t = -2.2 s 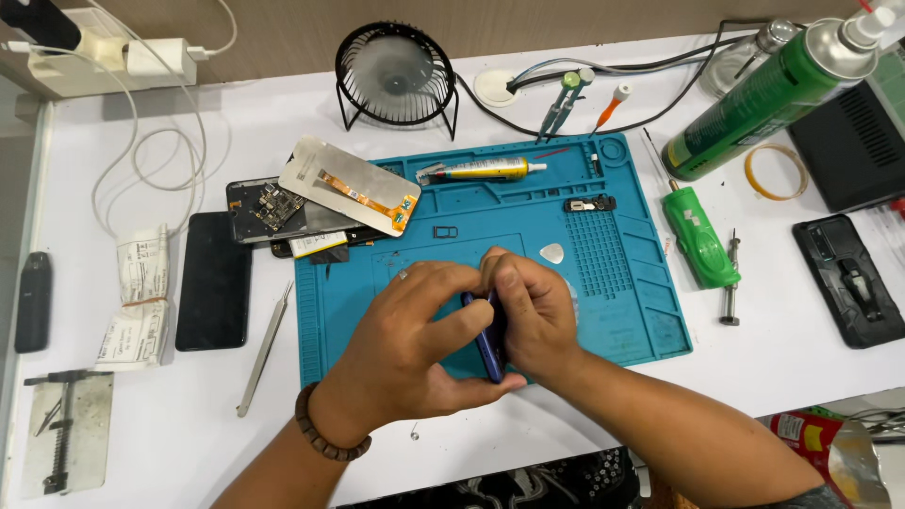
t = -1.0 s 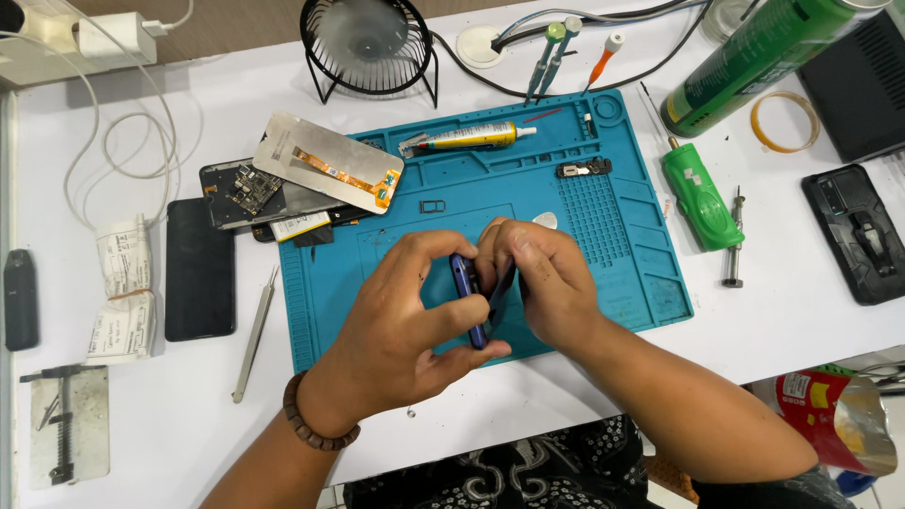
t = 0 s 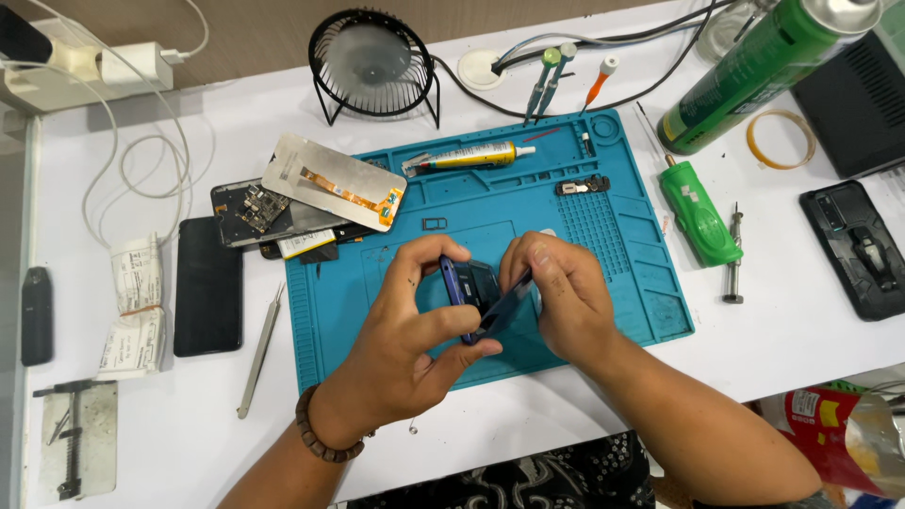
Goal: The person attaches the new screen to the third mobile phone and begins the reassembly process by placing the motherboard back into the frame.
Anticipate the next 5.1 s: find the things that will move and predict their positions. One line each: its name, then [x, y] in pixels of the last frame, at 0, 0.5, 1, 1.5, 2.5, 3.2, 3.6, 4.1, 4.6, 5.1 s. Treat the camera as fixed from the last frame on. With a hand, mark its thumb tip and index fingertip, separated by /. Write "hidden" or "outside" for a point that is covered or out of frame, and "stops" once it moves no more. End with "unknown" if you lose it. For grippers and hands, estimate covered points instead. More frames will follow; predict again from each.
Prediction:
blue phone body: [468, 294] [466, 286] [463, 283] [454, 278] [459, 250] [418, 278] [446, 316] [447, 368] [411, 339] [414, 333]
black phone back cover: [506, 304] [513, 305] [514, 306] [510, 306] [536, 296] [512, 273] [533, 302] [565, 346] [631, 319] [648, 351]
left hand: [496, 349]/[476, 330] [488, 335]/[471, 326] [483, 323]/[465, 323] [469, 311]/[456, 312] [404, 281]/[388, 224] [432, 269]/[412, 228] [455, 281]/[438, 240] [451, 320]/[429, 284] [401, 282]/[376, 262] [447, 287]/[421, 254]
right hand: [534, 252]/[514, 296] [545, 258]/[522, 297] [554, 269]/[532, 302] [553, 289]/[526, 309] [517, 313]/[515, 323] [541, 254]/[556, 235] [519, 258]/[512, 242] [565, 280]/[567, 290] [663, 256]/[659, 249] [720, 319]/[716, 308]

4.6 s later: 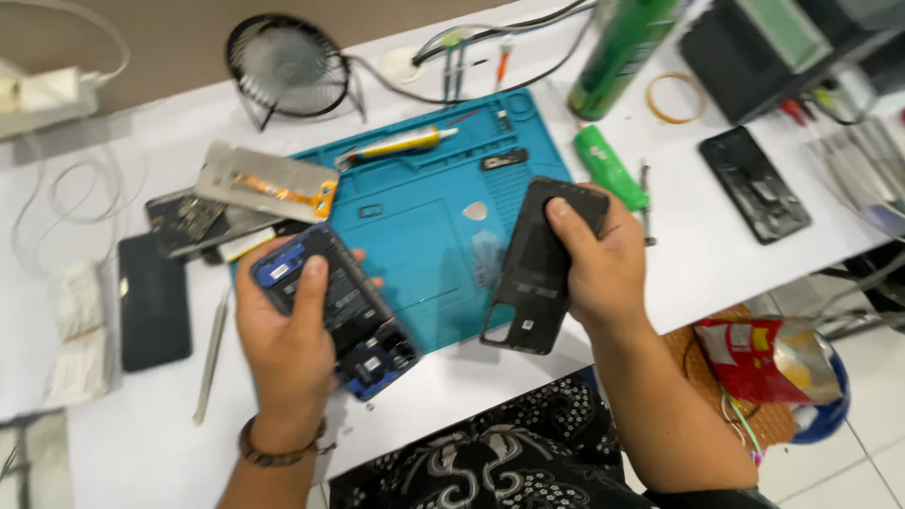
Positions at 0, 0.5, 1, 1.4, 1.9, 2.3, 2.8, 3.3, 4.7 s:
blue phone body: [337, 311] [359, 319] [374, 328] [391, 264] stops
black phone back cover: [543, 264] [570, 295] [514, 319] [444, 282] [438, 296] [413, 269] [392, 269] [366, 259] [298, 250]
green rotary glue remover tool: [608, 167] [608, 167] [608, 167] [608, 167] [607, 155] [574, 318] [514, 288] [496, 297] [498, 296]
left hand: [320, 260]/[295, 247] [382, 270]/[355, 245] [396, 277]/[380, 238] [453, 277]/[449, 251] [443, 284]/[433, 250] [416, 253]/[403, 218] [388, 251]/[384, 223] [358, 254]/[354, 242] [285, 243]/[259, 218]
right hand: [557, 202]/[556, 198] [623, 254]/[620, 245] [559, 251]/[533, 250] [566, 171]/[580, 137] [601, 180]/[616, 166] [564, 330]/[551, 306] [513, 306]/[499, 273] [493, 310]/[486, 282] [492, 309]/[481, 280]

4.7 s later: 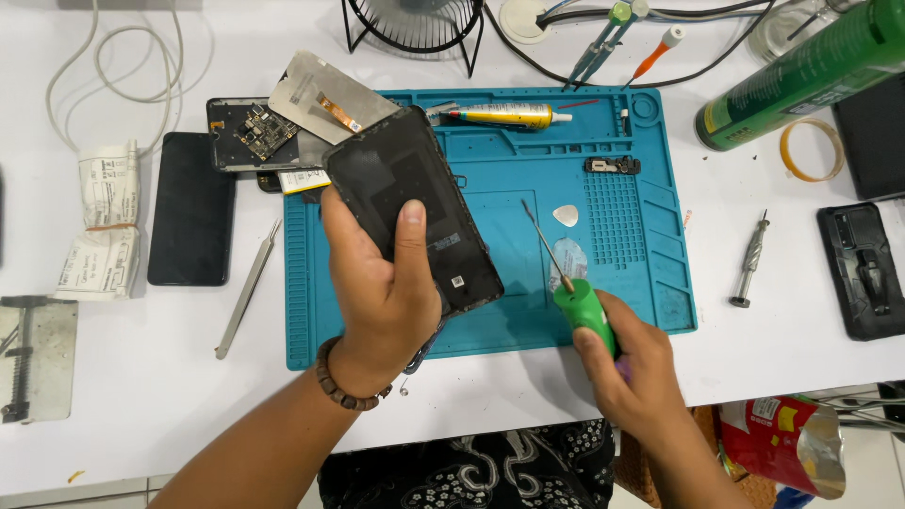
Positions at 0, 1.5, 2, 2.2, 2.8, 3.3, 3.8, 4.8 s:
black phone back cover: [414, 215] [422, 226] [416, 227] [420, 230] [429, 229] [453, 245] [454, 250] [496, 303]
green rotary glue remover tool: [587, 320] [587, 325] [588, 320] [581, 315] [573, 295] [549, 291] [557, 280] [672, 295]
left hand: [408, 205]/[378, 162] [418, 216]/[380, 175] [415, 215]/[373, 179] [418, 215]/[375, 174] [424, 217]/[385, 181] [445, 228]/[432, 196] [447, 226]/[430, 190] [504, 277]/[523, 223]
right hand: [578, 333]/[568, 294] [551, 333]/[548, 297] [543, 324]/[540, 302] [539, 320]/[536, 297] [530, 309]/[532, 279] [538, 301]/[533, 275] [534, 287]/[535, 261] [653, 310]/[657, 271]

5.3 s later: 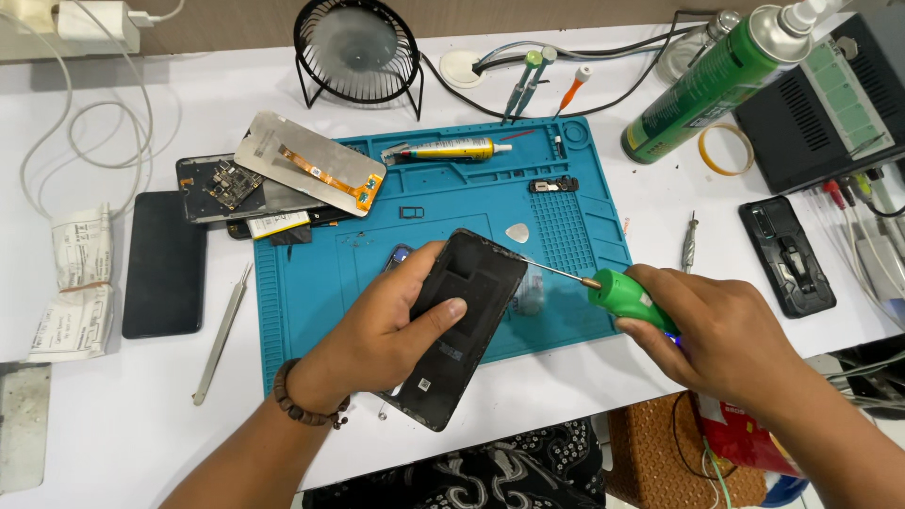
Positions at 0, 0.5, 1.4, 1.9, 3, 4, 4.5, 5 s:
black phone back cover: [452, 328] [446, 339] [453, 354] [455, 364] [422, 257] [389, 247] stops
green rotary glue remover tool: [631, 300] [631, 303] [626, 301] [618, 298] [547, 298] [571, 333] [568, 333] [561, 328]
left hand: [463, 303]/[482, 265] [460, 317]/[482, 287] [467, 335]/[494, 295] [471, 346]/[501, 306] [448, 263]/[446, 237] [419, 248]/[409, 222] stops
right hand: [623, 326]/[627, 279] [626, 329]/[631, 279] [618, 328]/[622, 279] [613, 326]/[619, 273] [508, 311]/[525, 289] [562, 349]/[564, 314] [558, 348]/[560, 313] [551, 345]/[553, 310]

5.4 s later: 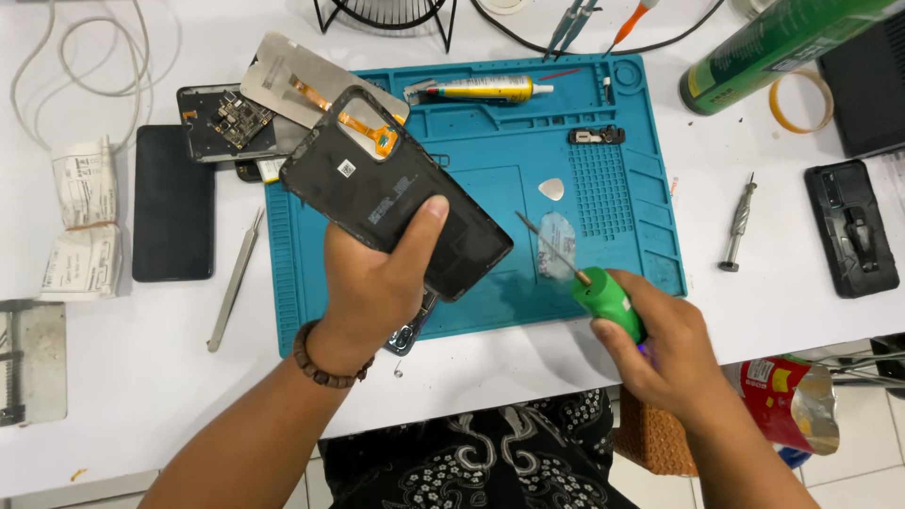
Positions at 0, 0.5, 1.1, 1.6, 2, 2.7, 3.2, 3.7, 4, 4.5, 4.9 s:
black phone back cover: [397, 194] [419, 219] [446, 236] [447, 237] [450, 245] [606, 418] [672, 502] outside [620, 492] [552, 375] [520, 332]
green rotary glue remover tool: [609, 303] [581, 301] [567, 286] [566, 284] [572, 291] [739, 508] outside outside [682, 506] [641, 402] [614, 349]
left hand: [439, 214]/[431, 200] [455, 223]/[448, 216] [472, 236]/[474, 240] [473, 237]/[476, 231] [475, 250]/[479, 229] [635, 433]/[629, 413] outside/[685, 500] outside [632, 487]/outside [555, 370]/[568, 385] [526, 329]/[538, 320]
right hand: [595, 327]/[592, 285] [572, 321]/[572, 282] [558, 300]/[559, 264] [553, 297]/[553, 261] [561, 310]/[561, 269] outside/[733, 479] outside outside outside/[672, 489] [632, 424]/[631, 380] [607, 371]/[606, 330]

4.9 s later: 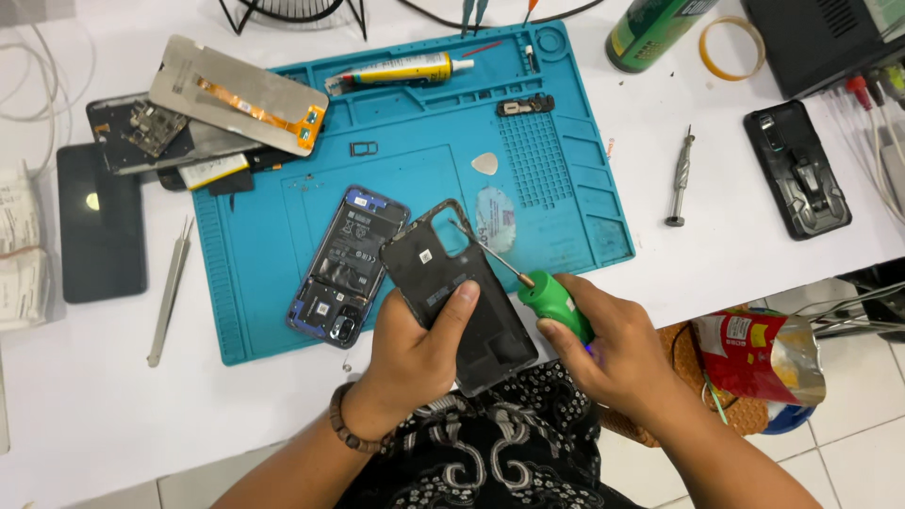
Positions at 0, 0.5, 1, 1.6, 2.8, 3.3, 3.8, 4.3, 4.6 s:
black phone back cover: [458, 297] [436, 317] [440, 297] [443, 275] [386, 314] [378, 324] [373, 328] [375, 333] [380, 336]
green rotary glue remover tool: [554, 304] [531, 302] [538, 281] [542, 263] [568, 263] [559, 264] [554, 262] [547, 260] [540, 258]
left hand: [462, 293]/[477, 284] [444, 301]/[442, 331] [449, 283]/[449, 309] [451, 267]/[474, 267] [400, 316]/[442, 250] [392, 329]/[440, 270] [386, 336]/[443, 274] [387, 341]/[447, 282] [393, 342]/[456, 286]
right hand: [548, 326]/[546, 286] [521, 319]/[524, 288] [526, 300]/[527, 268] [533, 281]/[530, 246] [561, 287]/[562, 239] [552, 288]/[552, 239] [545, 287]/[544, 238] [539, 286]/[537, 236] [531, 283]/[534, 233]

